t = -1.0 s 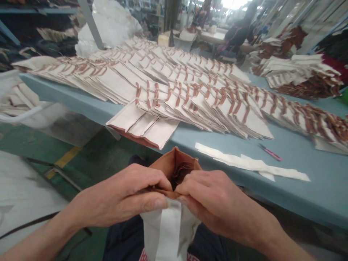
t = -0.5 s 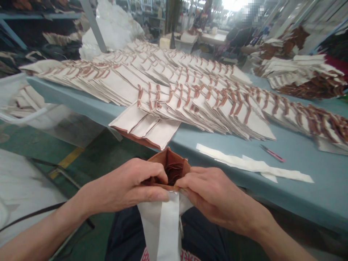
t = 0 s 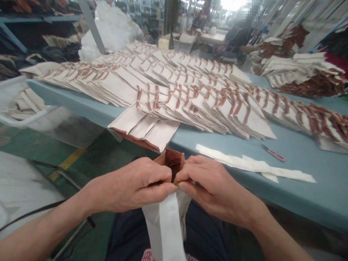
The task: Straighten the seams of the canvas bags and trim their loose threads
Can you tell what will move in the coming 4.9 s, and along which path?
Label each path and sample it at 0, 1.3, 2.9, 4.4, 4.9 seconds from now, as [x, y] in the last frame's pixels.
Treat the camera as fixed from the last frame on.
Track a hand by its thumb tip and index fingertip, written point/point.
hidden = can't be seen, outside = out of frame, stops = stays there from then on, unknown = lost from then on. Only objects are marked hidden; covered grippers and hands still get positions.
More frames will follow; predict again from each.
cream canvas bag with brown lining: [167, 207] [160, 207] [160, 210] [189, 204] [185, 197]
left hand: [174, 187]/[153, 194] [169, 174]/[170, 195] [121, 183]/[123, 181] [182, 176]/[184, 187] [182, 180]/[187, 190]
right hand: [177, 181]/[179, 191] [156, 205]/[174, 198] [201, 185]/[204, 193] [194, 177]/[199, 181] [196, 180]/[197, 184]

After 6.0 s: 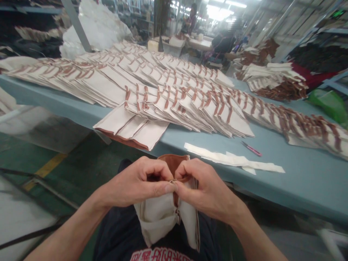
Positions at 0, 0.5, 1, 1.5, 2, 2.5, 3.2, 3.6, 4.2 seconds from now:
cream canvas bag with brown lining: [169, 202] [171, 194] [171, 194] [168, 196] [171, 199] [170, 194] [170, 188] [172, 202] [169, 205]
left hand: [174, 186]/[167, 192] [164, 186]/[167, 194] [171, 180]/[173, 192] [169, 183]/[170, 195] [172, 189]/[166, 195] [170, 177]/[168, 187] [162, 174]/[167, 181] [160, 180]/[172, 179] [161, 181]/[165, 189]
right hand: [177, 182]/[182, 188] [181, 186]/[181, 192] [180, 179]/[179, 189] [182, 178]/[181, 193] [182, 178]/[182, 189] [180, 180]/[180, 182] [180, 177]/[180, 180] [181, 185]/[181, 186] [182, 187]/[181, 194]

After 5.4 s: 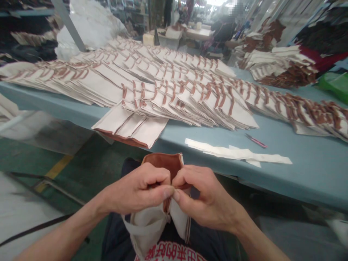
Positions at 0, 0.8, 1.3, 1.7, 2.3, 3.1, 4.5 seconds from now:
cream canvas bag with brown lining: [162, 204] [156, 210] [169, 212] [160, 196] [179, 188] [177, 197] [171, 193]
left hand: [173, 191]/[157, 203] [175, 182]/[160, 191] [187, 186]/[158, 195] [145, 170]/[126, 186] [172, 175]/[174, 179] [173, 174]/[169, 182] [168, 171]/[166, 182]
right hand: [171, 191]/[179, 200] [166, 175]/[185, 189] [194, 168]/[199, 186] [179, 178]/[186, 185] [182, 178]/[187, 174] [185, 174]/[177, 170] [175, 170]/[171, 166]

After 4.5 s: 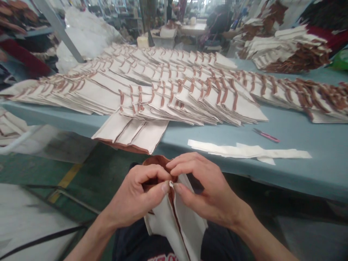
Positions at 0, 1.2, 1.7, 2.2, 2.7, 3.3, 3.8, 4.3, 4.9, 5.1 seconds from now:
cream canvas bag with brown lining: [173, 209] [164, 210] [168, 211] [187, 205] [187, 211] [168, 212] [166, 213] [169, 215] [171, 219] [170, 215]
left hand: [168, 183]/[167, 194] [160, 184]/[157, 195] [157, 178]/[153, 185] [171, 172]/[175, 180] [164, 181]/[166, 190] [162, 180]/[163, 188] [163, 182]/[165, 193] [170, 207]/[166, 214] [159, 186]/[162, 199] [156, 183]/[161, 192]
right hand: [176, 181]/[171, 178] [173, 176]/[169, 182] [170, 172]/[166, 172] [182, 173]/[185, 180] [184, 182]/[187, 188] [175, 177]/[174, 182] [171, 175]/[174, 184] [188, 160]/[183, 171] [172, 190]/[176, 193] [170, 185]/[170, 187]

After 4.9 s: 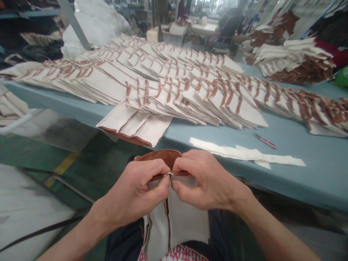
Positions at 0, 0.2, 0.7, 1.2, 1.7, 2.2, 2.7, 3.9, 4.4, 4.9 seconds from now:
cream canvas bag with brown lining: [173, 204] [172, 201] [182, 204] [178, 202] [183, 205] [185, 205] [181, 201] [183, 200] [182, 201] [179, 206]
left hand: [164, 175]/[165, 187] [161, 171]/[165, 180] [162, 172]/[169, 177] [163, 172]/[167, 183] [163, 189]/[178, 192] [169, 178]/[182, 179] [179, 179]/[174, 189] [179, 174]/[169, 186] [182, 174]/[174, 187] [188, 173]/[163, 176]
right hand: [175, 179]/[178, 182] [174, 174]/[173, 177] [179, 174]/[180, 180] [177, 171]/[179, 179] [171, 192]/[177, 191] [180, 179]/[183, 184] [190, 178]/[187, 185] [180, 176]/[199, 192] [187, 178]/[191, 194] [197, 176]/[204, 196]

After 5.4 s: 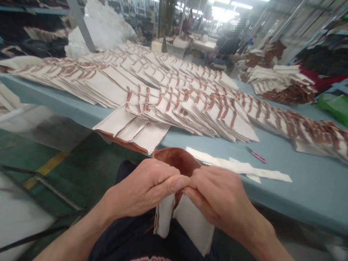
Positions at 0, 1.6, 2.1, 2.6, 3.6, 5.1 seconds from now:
cream canvas bag with brown lining: [181, 202] [181, 210] [178, 196] [176, 185] [162, 211] [191, 184]
left hand: [190, 178]/[164, 196] [202, 246]/[165, 249] unknown
right hand: [183, 181]/[194, 199] [189, 196]/[188, 217] unknown

